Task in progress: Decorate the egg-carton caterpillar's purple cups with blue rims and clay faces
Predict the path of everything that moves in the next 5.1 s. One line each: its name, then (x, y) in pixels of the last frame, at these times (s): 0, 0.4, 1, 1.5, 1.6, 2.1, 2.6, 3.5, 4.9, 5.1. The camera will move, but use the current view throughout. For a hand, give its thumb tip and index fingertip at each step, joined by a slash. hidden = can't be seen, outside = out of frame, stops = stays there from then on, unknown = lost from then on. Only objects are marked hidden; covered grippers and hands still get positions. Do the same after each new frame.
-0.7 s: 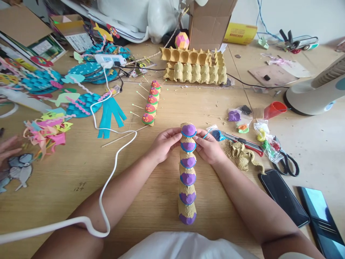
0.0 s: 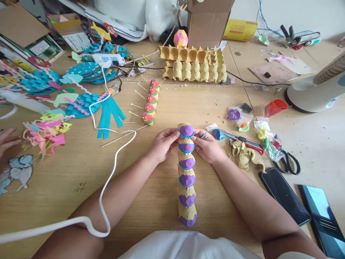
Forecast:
right hand: (192, 137)/(190, 134) (190, 139)/(189, 134) (192, 137)/(191, 133) (194, 135)/(192, 135) (195, 134)/(193, 136) (196, 133)/(195, 139) (198, 132)/(197, 139) (194, 137)/(191, 134) stops

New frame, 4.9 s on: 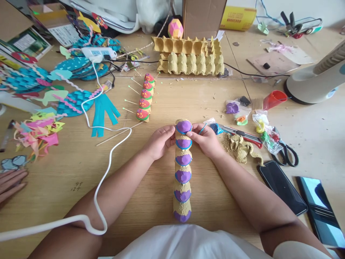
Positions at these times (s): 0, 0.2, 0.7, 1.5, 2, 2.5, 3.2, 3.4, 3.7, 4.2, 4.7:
thin blue sculpting tool: (203, 129) (203, 128) (208, 127) (201, 132) (201, 133) (201, 135) (201, 133) (201, 133) (199, 135) stops
right hand: (186, 133)/(187, 132) (187, 131)/(189, 130) (217, 116)/(202, 124) (188, 132)/(191, 133) (187, 133)/(190, 134) (187, 132)/(189, 134) (188, 131)/(191, 133) (188, 132)/(191, 133) (186, 134)/(188, 135) stops

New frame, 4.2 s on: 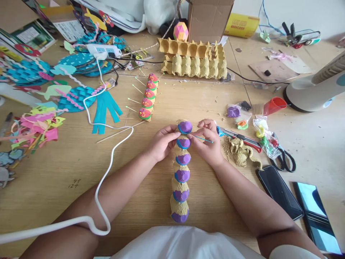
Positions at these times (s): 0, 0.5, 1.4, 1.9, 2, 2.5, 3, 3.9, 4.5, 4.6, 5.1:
thin blue sculpting tool: (201, 139) (202, 139) (201, 136) (200, 135) (200, 135) (200, 134) (199, 133) (202, 135) (205, 131) stops
left hand: (182, 133)/(181, 130) (181, 131)/(182, 128) (180, 130)/(183, 129) (182, 130)/(184, 130) (182, 131)/(184, 130) (183, 131)/(185, 131) (183, 132)/(186, 130) (180, 127)/(181, 127) (179, 125)/(180, 125) (179, 125)/(181, 124) (181, 127)/(183, 127)
right hand: (188, 135)/(191, 137) (189, 136)/(192, 139) (189, 134)/(192, 136) (190, 133)/(193, 136) (190, 133)/(193, 136) (190, 132)/(193, 135) (190, 131)/(193, 134) (188, 133)/(191, 135) (198, 128)/(198, 131) (195, 131)/(196, 132) (194, 131)/(195, 130)

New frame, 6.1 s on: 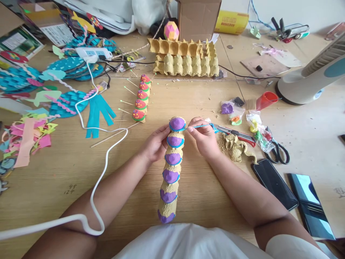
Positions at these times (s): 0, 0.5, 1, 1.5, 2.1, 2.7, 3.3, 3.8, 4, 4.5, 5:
purple-and-blue egg-carton caterpillar: (172, 168) (169, 171) (173, 166) (181, 166) (180, 169) (181, 171) (178, 171) (178, 170) (179, 169) stops
right hand: (187, 128)/(191, 130) (189, 127)/(191, 128) (198, 120)/(195, 126) (186, 128)/(184, 127) (185, 129)/(184, 130) stops

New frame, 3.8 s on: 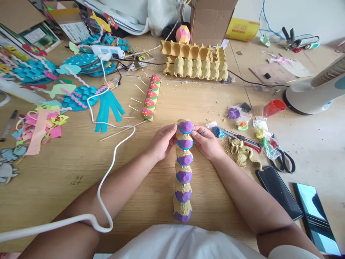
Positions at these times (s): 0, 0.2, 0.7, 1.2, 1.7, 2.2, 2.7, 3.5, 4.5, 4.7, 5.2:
left hand: (178, 125)/(182, 130) (182, 129)/(183, 127) (182, 130)/(183, 130) (183, 131)/(183, 129) (183, 132)/(183, 130) (181, 129)/(182, 131) (179, 128)/(181, 133) (183, 133)/(183, 129) (182, 131)/(184, 128) (181, 131)/(183, 128) (184, 132)/(184, 127)
right hand: (192, 131)/(189, 132) (193, 131)/(190, 131) (192, 131)/(190, 131) (192, 131)/(190, 131) (192, 131)/(189, 132) (192, 131)/(189, 131) (192, 132)/(189, 131) (196, 129)/(192, 127) (196, 129)/(197, 131) (194, 130)/(196, 133) (196, 130)/(198, 131)

